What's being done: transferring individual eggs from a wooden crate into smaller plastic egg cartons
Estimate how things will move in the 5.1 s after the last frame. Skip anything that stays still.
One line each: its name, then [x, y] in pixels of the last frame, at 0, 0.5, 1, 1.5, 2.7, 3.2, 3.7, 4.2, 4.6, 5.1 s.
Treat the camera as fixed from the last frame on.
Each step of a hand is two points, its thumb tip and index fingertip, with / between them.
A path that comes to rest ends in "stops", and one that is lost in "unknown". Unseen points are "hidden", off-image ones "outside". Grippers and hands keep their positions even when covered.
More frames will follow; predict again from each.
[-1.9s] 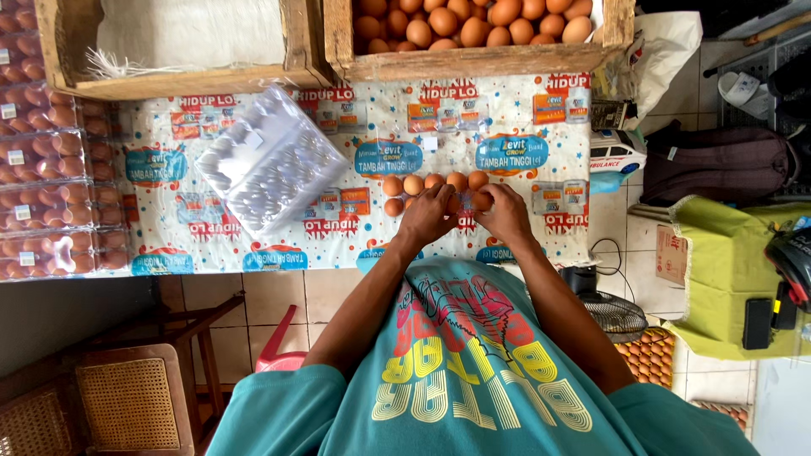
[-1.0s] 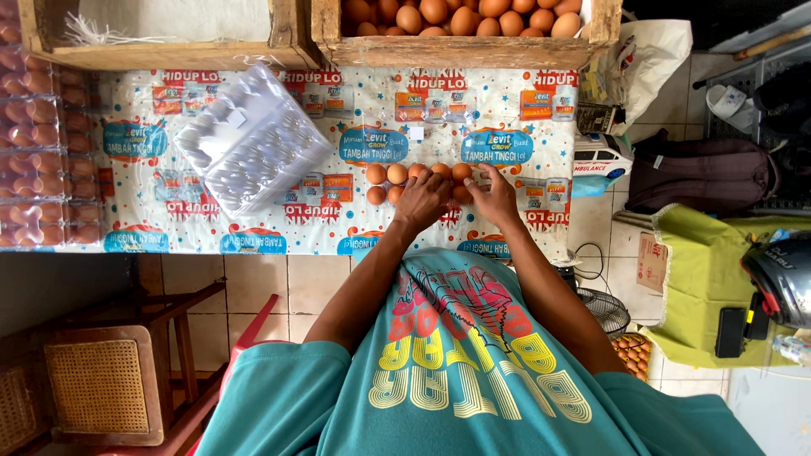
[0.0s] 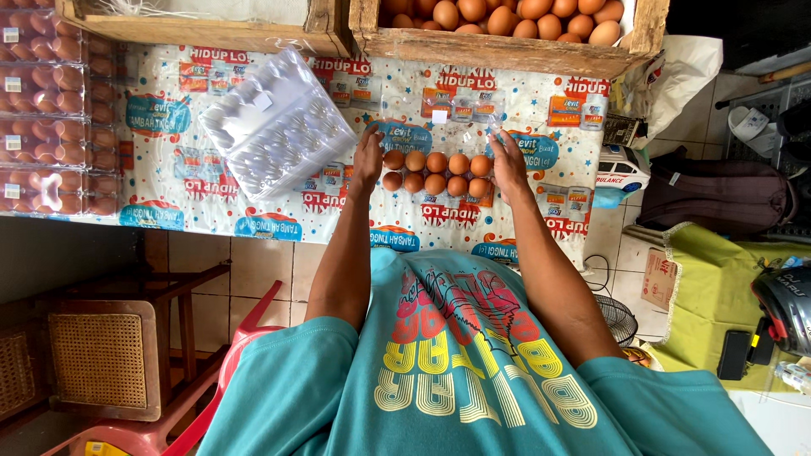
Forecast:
left hand: [379, 131]/[378, 123] [389, 151]/[388, 148] [407, 182]/[390, 195] [463, 190]/[447, 186] [438, 186]/[415, 184] [416, 183]/[392, 184] [394, 179]/[375, 178] [376, 174]/[373, 169] [383, 160]/[378, 153] [389, 164]/[378, 160]
right hand: [491, 136]/[502, 132] [499, 156]/[497, 157] [489, 171]/[497, 158] [485, 175]/[490, 167] [465, 209]/[457, 191] [443, 212]/[435, 189] [419, 209]/[411, 184] [398, 206]/[389, 182] [400, 207]/[396, 186] [471, 173]/[499, 150]

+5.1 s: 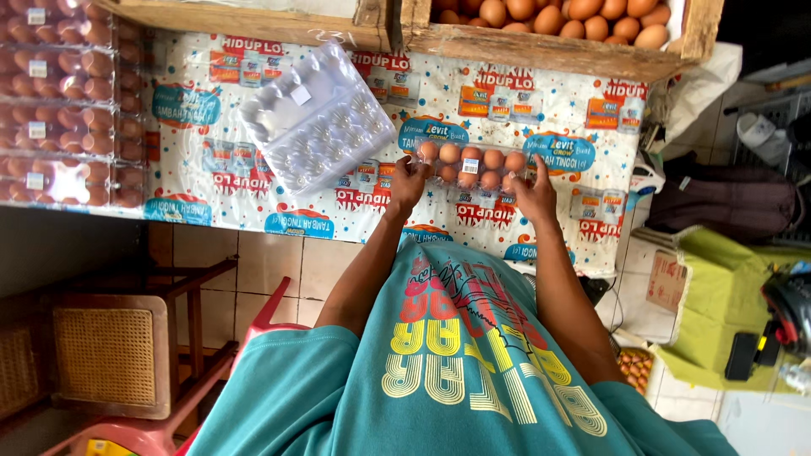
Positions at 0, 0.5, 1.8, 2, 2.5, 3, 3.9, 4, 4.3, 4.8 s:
clear plastic egg carton: [470, 166] [439, 191] [201, 59] [191, 54] stops
brown egg: [489, 181] [460, 209] [220, 70] [209, 64] stops
brown egg: [511, 184] [484, 211] [243, 70] [230, 64] [236, 70] stops
left hand: [424, 162]/[411, 158] [397, 197]/[375, 181] [177, 65]/[157, 71] [172, 60]/[144, 79] [185, 67]/[160, 84] [263, 141]/[249, 134] [298, 185]/[264, 175] [295, 185]/[261, 175] [294, 183]/[262, 172] [291, 183]/[255, 168]
right hand: [509, 174]/[536, 151] [478, 201]/[491, 164] [233, 69]/[234, 42] [221, 70]/[223, 36] [229, 75]/[226, 39] [294, 85]/[284, 63] [370, 139]/[368, 111] [368, 139]/[367, 121] [368, 137]/[368, 124] [361, 126]/[367, 121]

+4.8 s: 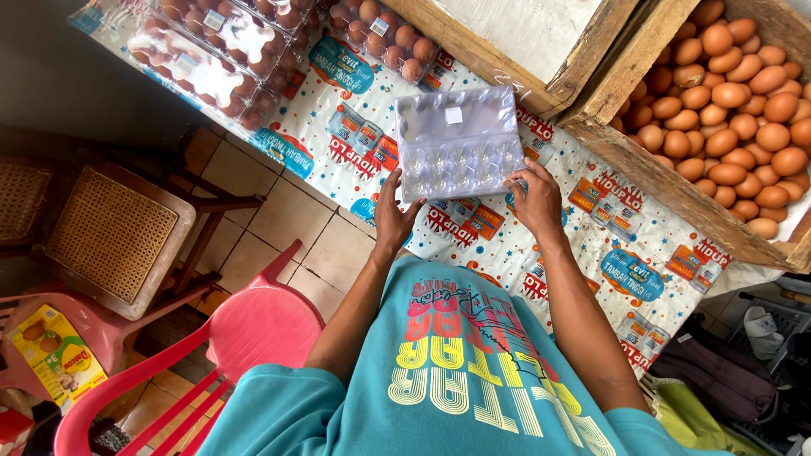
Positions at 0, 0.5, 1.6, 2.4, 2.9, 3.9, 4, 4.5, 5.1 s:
clear plastic egg carton: hidden hidden [458, 144] [460, 141] [457, 119] [589, 224] [589, 237] [577, 256] [591, 258]
left hand: [422, 197]/[398, 168] [424, 200]/[400, 167] [426, 188]/[401, 181] [412, 201]/[409, 173] [409, 173]/[407, 147] [528, 192]/[542, 165] [539, 203]/[552, 179] [528, 242]/[532, 213] [622, 225]/[632, 218]
right hand: [505, 181]/[509, 177] [495, 192]/[504, 184] [438, 188]/[437, 184] [435, 189]/[434, 183] [449, 171]/[446, 165] [619, 269]/[637, 253] [616, 281]/[636, 261] [610, 301]/[615, 279] [767, 201]/[793, 193]

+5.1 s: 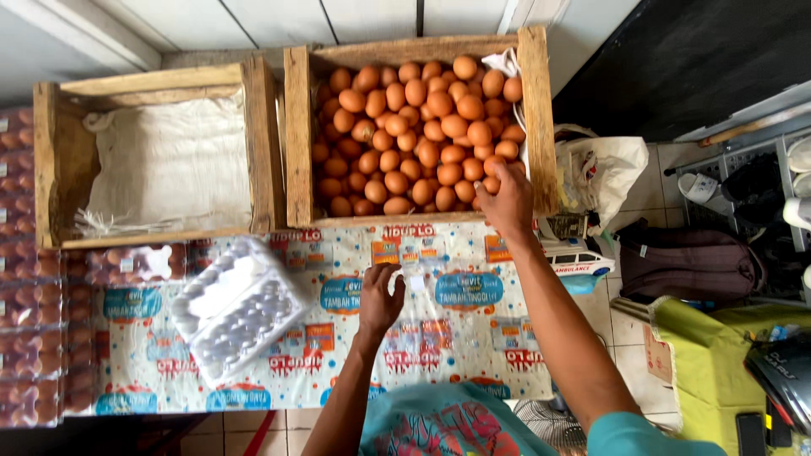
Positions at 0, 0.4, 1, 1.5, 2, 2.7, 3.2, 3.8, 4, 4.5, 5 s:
brown egg: hidden [475, 132] [478, 151] [475, 257] [464, 318] [455, 311] stops
brown egg: hidden hidden [406, 119] [413, 231] [422, 329] [437, 306] [425, 312] stops
brown egg: hidden hidden hidden hidden hidden hidden hidden [492, 161] [493, 165] [497, 167] [475, 227]
brown egg: hidden hidden hidden hidden hidden hidden hidden hidden [434, 98] [439, 102] [415, 184]
left hand: [398, 277]/[400, 267] [402, 193]/[408, 182] [395, 145]/[403, 124] [418, 244]/[417, 216] [424, 343]/[424, 317] [436, 317]/[442, 308] [439, 324]/[440, 293] [437, 188]/[444, 177] [428, 122]/[443, 96] [429, 105]/[442, 98] [413, 203]/[413, 168]
right hand: [477, 184]/[487, 166] [467, 147]/[481, 121] [467, 162]/[484, 134] [469, 267]/[481, 237] [461, 331]/[458, 308] [458, 323]/[451, 301] [480, 250]/[484, 230] [489, 177]/[488, 158] [489, 177]/[491, 152] [491, 182]/[495, 154] [469, 239]/[476, 211]

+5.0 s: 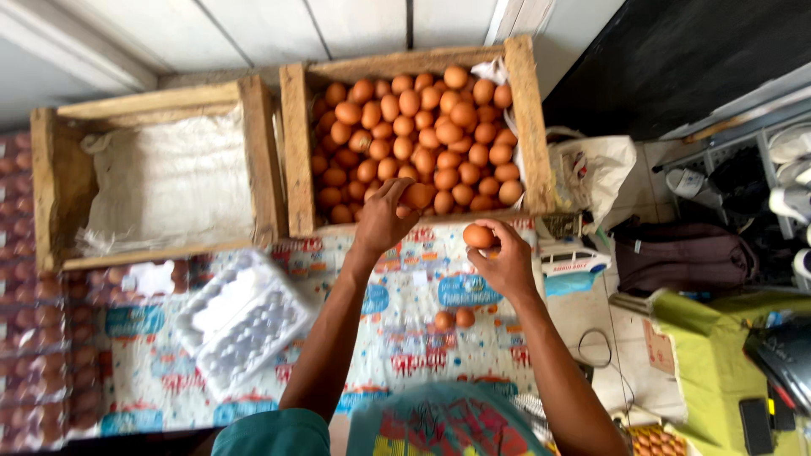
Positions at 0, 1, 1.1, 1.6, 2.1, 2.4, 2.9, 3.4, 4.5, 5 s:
brown egg: [478, 236] [463, 309] stops
brown egg: [417, 196] [391, 331] [398, 323] stops
brown egg: hidden hidden hidden hidden hidden hidden [451, 132] [474, 129] [418, 306] [412, 331]
brown egg: hidden hidden hidden hidden hidden hidden hidden [399, 83] [367, 300] [378, 318]
left hand: [415, 215]/[414, 181] [396, 338]/[394, 312] [397, 333]/[401, 306] [403, 326]/[406, 314] [408, 304]/[413, 285] [414, 256]/[418, 246] [420, 141]/[422, 123] [409, 116]/[416, 102] [385, 314]/[385, 290] [382, 325]/[388, 314]
right hand: [472, 248]/[478, 220] [425, 326]/[420, 312] [425, 333]/[420, 306] [444, 342]/[450, 306] [464, 251]/[467, 231] [476, 156]/[470, 131] [462, 130]/[457, 100] [474, 146]/[462, 119] [411, 319]/[410, 293] [407, 342]/[405, 318]

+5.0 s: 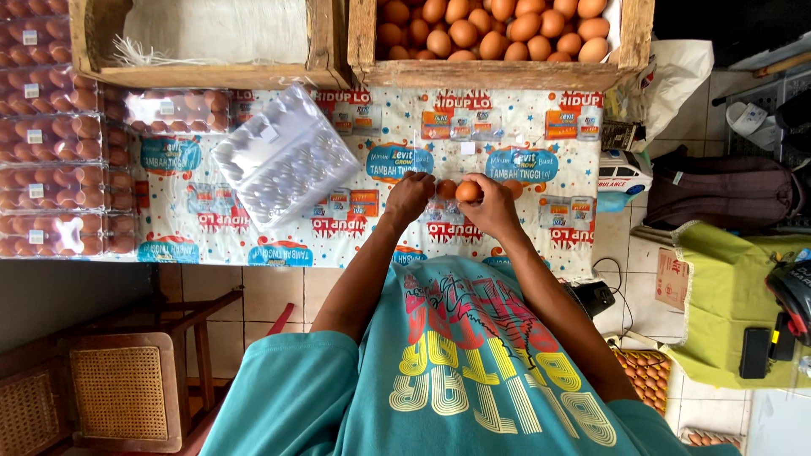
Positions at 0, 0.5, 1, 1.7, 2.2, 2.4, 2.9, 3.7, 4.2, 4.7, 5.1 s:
brown egg: [468, 191] [425, 207] [429, 206] [428, 198] [431, 191] [431, 191] hidden hidden hidden hidden hidden
brown egg: hidden hidden hidden hidden outside outside outside [502, 160] [488, 206] [468, 202] [470, 201]
brown egg: hidden hidden hidden hidden hidden hidden outside [453, 179] [447, 202] stops
left hand: [424, 198]/[432, 188] [412, 215]/[411, 201] [424, 203]/[411, 193] [432, 187]/[412, 172] [455, 77]/[454, 68] [458, 16]/[457, 9] outside [458, 186]/[462, 160] [449, 211]/[458, 194] [450, 208]/[455, 197] [455, 206]/[453, 195]
right hand: [460, 202]/[461, 178] [430, 216]/[423, 198] [467, 174]/[489, 158] [508, 162]/[524, 148] outside outside outside [491, 170]/[500, 143] [482, 216]/[485, 190] [469, 215]/[464, 193] [472, 211]/[469, 196]

